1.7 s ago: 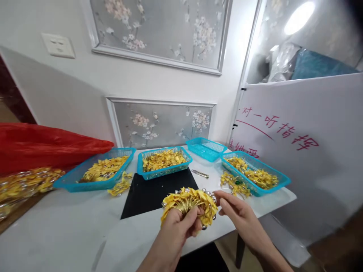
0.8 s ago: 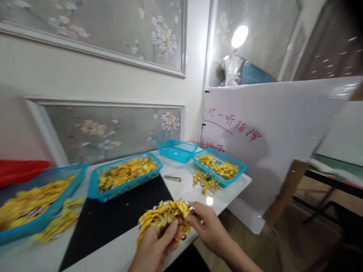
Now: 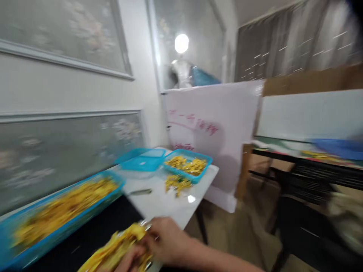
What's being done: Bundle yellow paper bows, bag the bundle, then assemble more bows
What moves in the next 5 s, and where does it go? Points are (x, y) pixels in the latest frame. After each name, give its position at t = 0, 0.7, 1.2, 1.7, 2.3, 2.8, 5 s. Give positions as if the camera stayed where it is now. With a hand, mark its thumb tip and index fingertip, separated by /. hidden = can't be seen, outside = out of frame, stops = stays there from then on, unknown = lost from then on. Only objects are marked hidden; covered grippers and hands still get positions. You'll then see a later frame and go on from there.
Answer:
bunch of yellow bows with gold loops: (122, 248) outside outside outside outside outside hidden
left hand: (143, 220)/(148, 221) outside outside outside outside outside unknown
right hand: (148, 242)/(151, 249) outside outside outside outside outside unknown

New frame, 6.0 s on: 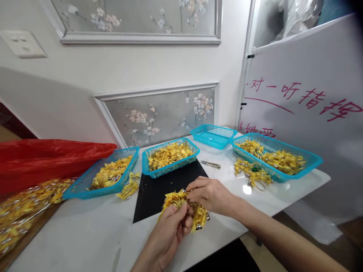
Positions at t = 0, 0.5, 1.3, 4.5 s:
bunch of yellow bows with gold loops: (185, 209) (187, 217) (189, 219) hidden
left hand: (194, 202)/(191, 212) (197, 211)/(189, 223) (195, 210)/(196, 226) unknown
right hand: (192, 197)/(186, 200) (190, 206)/(178, 210) (193, 210)/(185, 212) (209, 245)/(197, 240)

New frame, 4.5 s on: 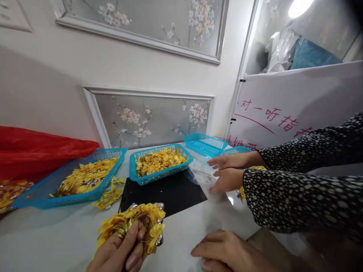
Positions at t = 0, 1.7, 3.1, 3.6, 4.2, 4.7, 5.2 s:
bunch of yellow bows with gold loops: hidden (157, 226) (135, 240) (154, 246) (164, 244) (166, 242) (164, 241)
thin white tie string: hidden (198, 171) (185, 205) (182, 213) (177, 236) (177, 230) (181, 237)
right hand: (205, 264)/(192, 260) (198, 169)/(199, 169) (192, 208)/(190, 214) (193, 230)/(191, 248) (183, 232)/(188, 238) (188, 227)/(184, 235) (191, 230)/(190, 236)

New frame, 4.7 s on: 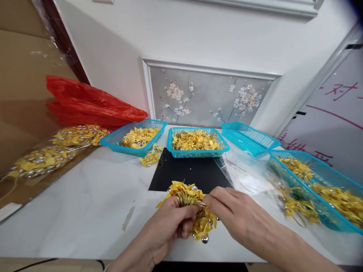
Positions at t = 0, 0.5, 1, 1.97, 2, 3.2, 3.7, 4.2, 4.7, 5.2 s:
bunch of yellow bows with gold loops: (190, 207) (188, 205) (188, 204) (192, 208) (191, 208) (198, 208) (202, 211) (206, 214) (211, 218) (214, 221)
thin white tie string: (201, 202) (206, 210) (204, 204) hidden hidden hidden hidden hidden hidden hidden
left hand: (203, 208)/(191, 220) (200, 202)/(194, 214) (200, 198)/(198, 213) (204, 203)/(203, 217) (204, 204)/(203, 217) (202, 201)/(206, 202) (205, 219)/(210, 211) (203, 225)/(216, 220) (205, 231)/(218, 220) (199, 229)/(205, 232)
right hand: (214, 205)/(208, 210) (220, 211)/(214, 214) (219, 213)/(220, 219) (207, 208)/(211, 215) (207, 207)/(211, 215) (213, 201)/(207, 208) (221, 210)/(204, 205) (206, 205)/(188, 208) (199, 211)/(198, 209) (202, 215)/(199, 213)

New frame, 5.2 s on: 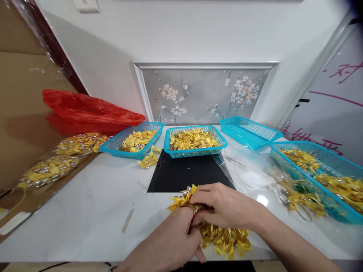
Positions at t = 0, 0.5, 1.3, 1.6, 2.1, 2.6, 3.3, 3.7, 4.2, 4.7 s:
bunch of yellow bows with gold loops: (210, 221) (212, 223) (216, 226) (215, 225) (217, 228) (217, 227) (212, 223) (213, 221) (206, 213) (206, 219)
thin white tie string: hidden hidden hidden hidden hidden hidden hidden (201, 187) (195, 199) (202, 188)
left hand: (195, 230)/(201, 233) (198, 230)/(208, 232) (199, 227)/(208, 234) (201, 228)/(209, 238) (202, 233)/(214, 237) (200, 228)/(203, 231) (188, 210)/(195, 202) (188, 197)/(188, 183) (194, 193)/(195, 202) (202, 192)/(201, 205)
right hand: (197, 216)/(194, 214) (196, 222)/(191, 217) (208, 214)/(209, 218) (204, 214)/(196, 222) (203, 222)/(203, 223) (198, 220)/(206, 222) (200, 208)/(199, 212) (196, 199)/(198, 211) (205, 183)/(203, 182) (220, 206)/(229, 215)

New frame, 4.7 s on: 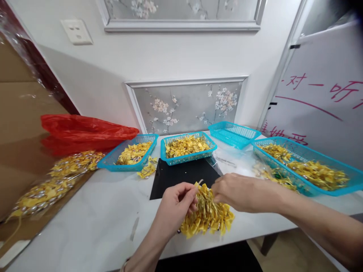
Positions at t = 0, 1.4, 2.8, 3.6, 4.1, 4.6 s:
bunch of yellow bows with gold loops: (205, 210) (204, 208) (207, 206) (203, 204) (202, 205) (197, 209)
thin white tie string: (199, 185) (204, 183) (203, 186) (203, 195) (194, 193) (188, 189)
left hand: (199, 188)/(200, 199) (207, 183)/(205, 198) (195, 195)/(207, 191) (181, 202)/(185, 207) (193, 186)/(192, 194) (188, 187)/(189, 197)
right hand: (215, 199)/(223, 204) (216, 171)/(218, 179) (206, 182)/(195, 185) (224, 185)/(221, 194) (204, 180)/(210, 190) (201, 192)/(204, 202)

